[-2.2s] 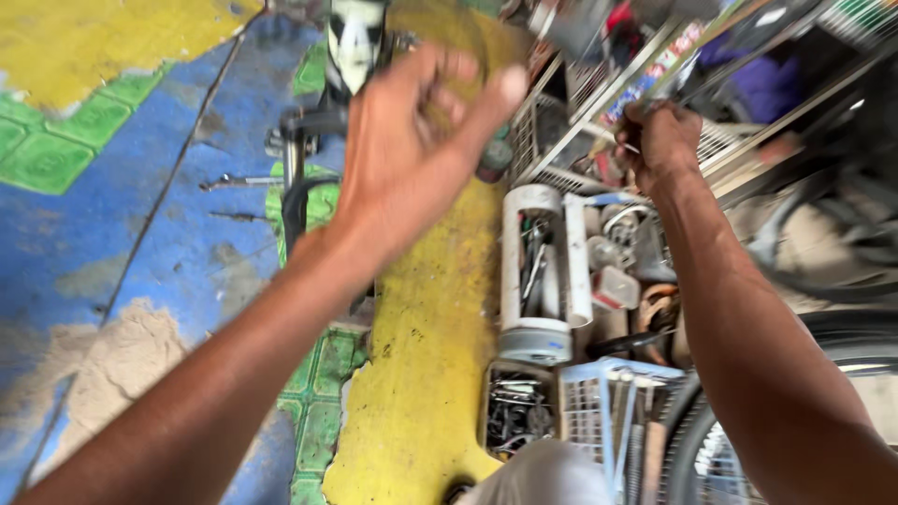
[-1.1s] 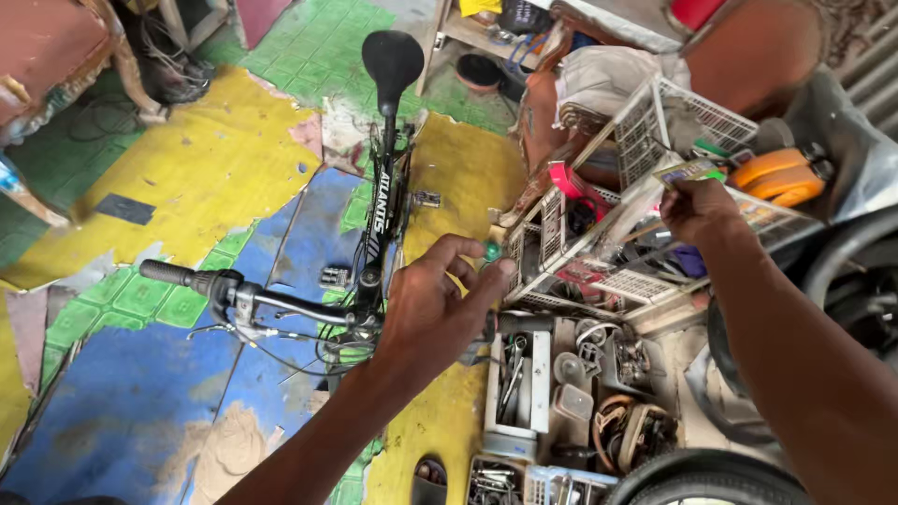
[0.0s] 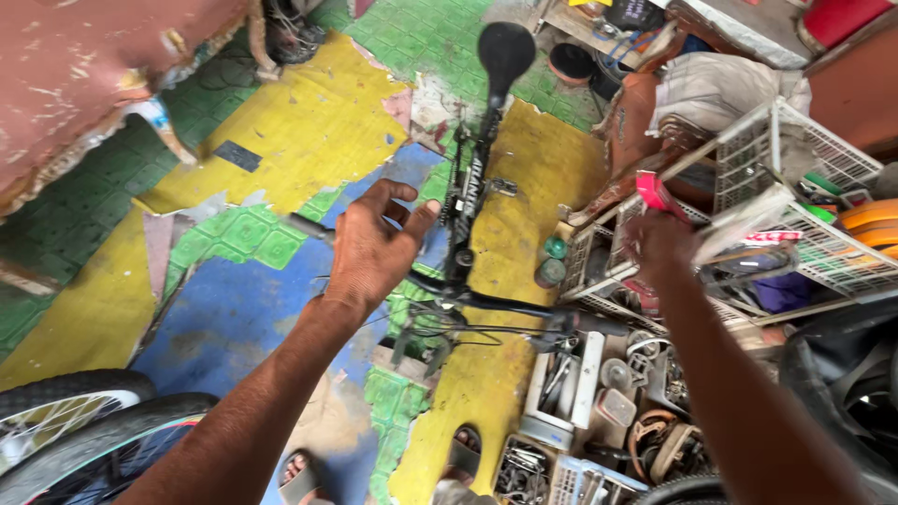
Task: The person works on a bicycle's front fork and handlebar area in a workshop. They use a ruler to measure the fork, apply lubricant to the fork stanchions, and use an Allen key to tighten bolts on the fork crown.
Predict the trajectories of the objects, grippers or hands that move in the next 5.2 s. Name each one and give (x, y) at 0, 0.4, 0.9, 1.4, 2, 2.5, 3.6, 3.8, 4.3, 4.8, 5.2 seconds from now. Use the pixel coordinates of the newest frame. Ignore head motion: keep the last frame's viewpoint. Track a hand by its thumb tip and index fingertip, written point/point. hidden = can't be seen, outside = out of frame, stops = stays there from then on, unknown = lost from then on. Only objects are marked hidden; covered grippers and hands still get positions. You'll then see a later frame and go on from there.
black Atlantis bicycle without wheels: (466, 224) (466, 224) (466, 224) (466, 224) (466, 224) (466, 224) (466, 224) (466, 224) (467, 247) (492, 252) (496, 251)
left hand: (435, 209)/(412, 198) (293, 203)/(279, 196) (277, 136)/(259, 127) (340, 73)/(331, 67) (422, 71)/(426, 69) (466, 90)/(477, 89) (450, 161)/(473, 173) (443, 201)/(468, 208) (423, 275)/(464, 287) unknown
right hand: (644, 211)/(642, 208) (481, 237)/(483, 231) (439, 226)/(440, 223) (436, 208)/(437, 209) (434, 128)/(454, 144) (456, 143)/(469, 169) (419, 277)/(419, 308) (440, 334)/(440, 363) (468, 357)/(458, 382) (440, 371)/(435, 383) (394, 345)/(387, 358)

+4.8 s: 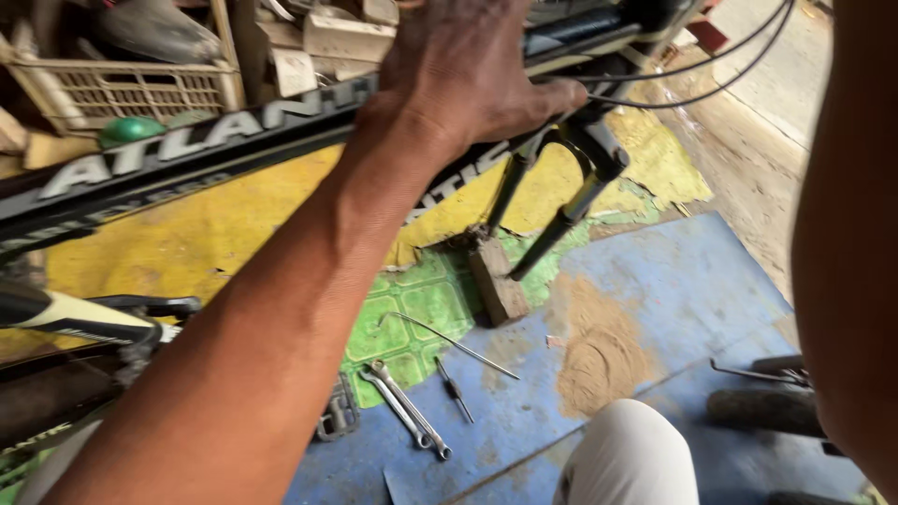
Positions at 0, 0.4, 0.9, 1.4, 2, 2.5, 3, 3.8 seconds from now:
black Atlantis bicycle without wheels: (302, 123) (296, 115) (287, 111) (283, 110) stops
right hand: (680, 10)/outside (594, 192)/(628, 178) (593, 185)/(609, 195) (498, 175)/(530, 140) (487, 179)/(530, 143) (560, 222)/(587, 220) (564, 209)/(590, 215) (575, 213)/(597, 208)

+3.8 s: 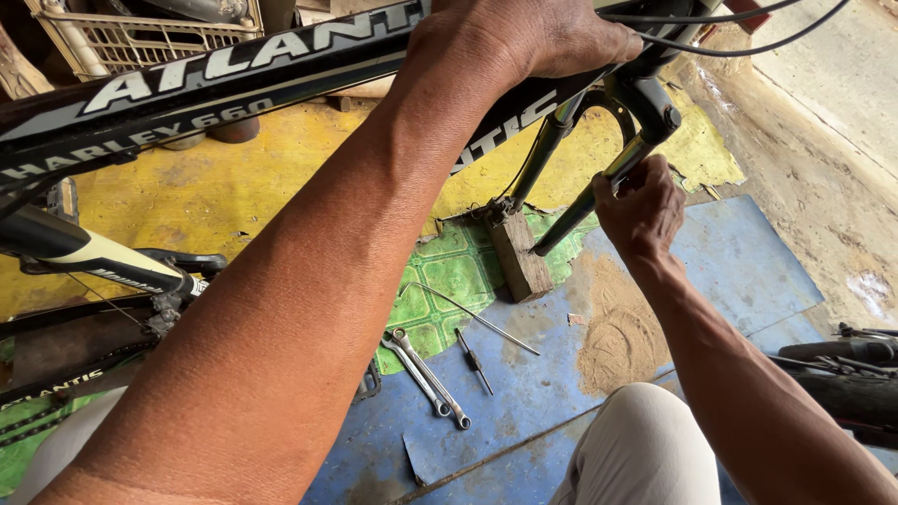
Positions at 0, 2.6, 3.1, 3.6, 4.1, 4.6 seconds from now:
black Atlantis bicycle without wheels: (316, 56) hidden hidden (368, 109) stops
right hand: (606, 184)/(631, 179) (605, 192)/(612, 180) (617, 217)/(620, 211) (641, 148)/(634, 142) (790, 65)/(724, 83) unknown

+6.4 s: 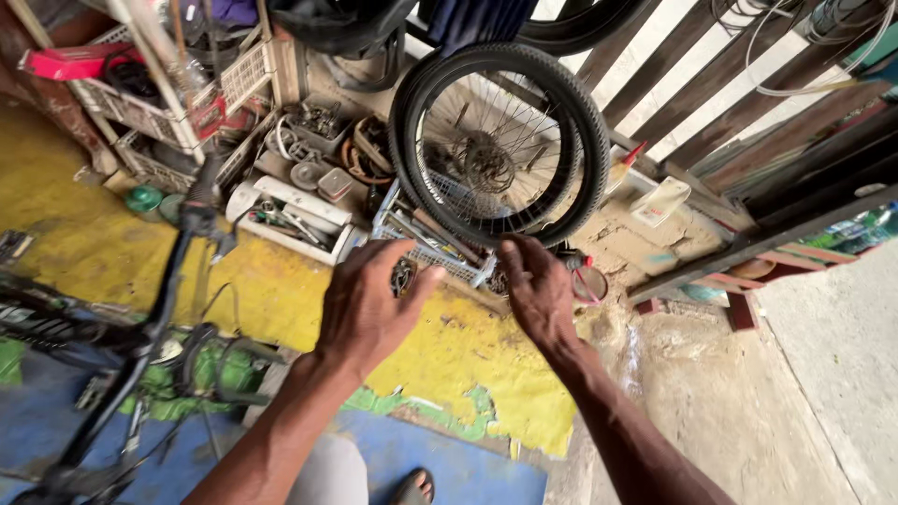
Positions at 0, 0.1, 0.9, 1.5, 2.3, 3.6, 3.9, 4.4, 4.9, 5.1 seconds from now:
small oil bottle with red nozzle: (619, 170) (619, 170) (619, 170) (606, 179) (659, 138) (342, 236) (310, 266) (266, 314) (258, 316) (259, 317)
left hand: (435, 269)/(406, 243) (485, 245)/(455, 221) (585, 154)/(563, 144) (590, 171)/(565, 168) (590, 180)/(564, 175) (362, 251)/(337, 252) (321, 286)/(290, 283) (263, 312)/(231, 315) (219, 334)/(196, 333) (209, 340)/(185, 344)
right hand: (507, 240)/(504, 238) (554, 218)/(547, 220) (642, 164)/(644, 170) (617, 156)/(619, 164) (686, 109)/(685, 119) (356, 247)/(336, 233) (317, 272)/(302, 265) (265, 322)/(253, 316) (266, 318)/(255, 314) (266, 315)/(258, 310)

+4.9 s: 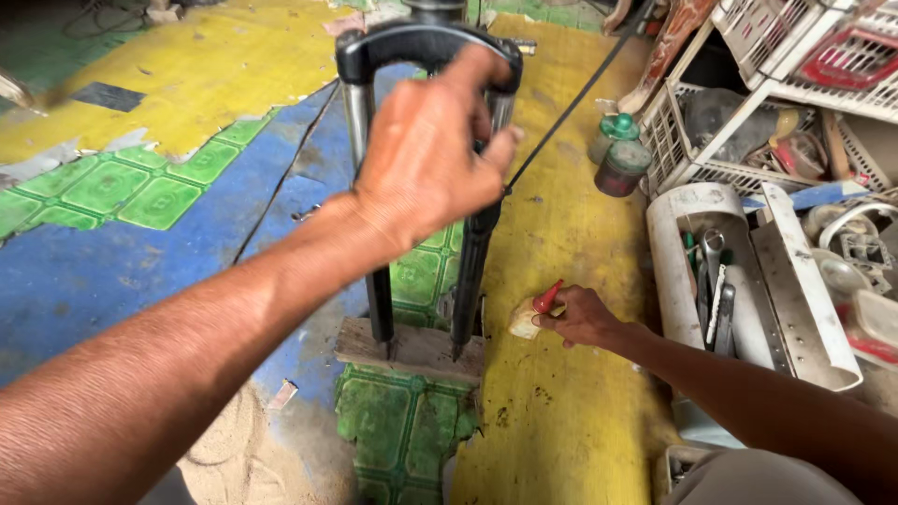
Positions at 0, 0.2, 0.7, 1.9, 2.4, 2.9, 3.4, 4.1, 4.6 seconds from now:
thin metal rod with hooked end: hidden hidden (342, 290) (342, 290) (342, 290) (329, 244) (259, 257) (708, 119) (619, 131)
black Atlantis bicycle without wheels: (425, 77) (425, 77) (424, 88) (427, 133) (427, 133) (427, 133) (427, 133) (439, 138) (428, 142)
left hand: (509, 137)/(501, 81) (491, 134)/(472, 82) (491, 147)/(478, 109) (276, 152)/(280, 167) (347, 262)/(342, 242) (297, 256)/(297, 250) (264, 123)/(267, 130) (495, 87)/(481, 33) (497, 90)/(480, 49)
right hand: (535, 320)/(535, 305) (539, 318)/(541, 308) (518, 215)/(511, 151) (520, 237)/(515, 195) (566, 280)/(570, 259) (563, 269)/(559, 241) (468, 246)/(447, 183) (710, 153)/(696, 149) (621, 132)/(599, 119)

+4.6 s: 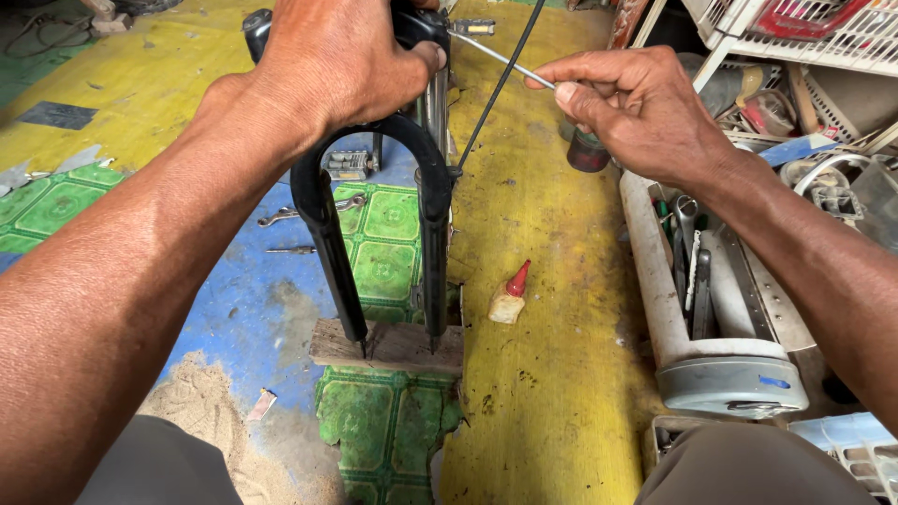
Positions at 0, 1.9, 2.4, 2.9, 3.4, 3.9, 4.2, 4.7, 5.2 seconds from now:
thin metal rod with hooked end: (550, 86) (526, 132) (544, 93) (585, 142) (475, 46) (490, 49) (484, 52) (493, 56) (502, 52)
left hand: (431, 59)/(410, 16) (438, 18)/(424, 10) (434, 14)/(420, 20) (443, 55)/(424, 16) (438, 55)/(434, 8) (432, 61)/(423, 14) (424, 66)/(422, 20) (425, 65)/(425, 16) (430, 71)/(427, 11)
right hand: (564, 93)/(541, 82) (523, 126)/(499, 109) (563, 100)/(536, 97) (601, 146)/(565, 127) (512, 77)/(454, 28) (517, 81)/(457, 32) (521, 78)/(460, 29) (528, 79)/(471, 36) (536, 78)/(477, 46)

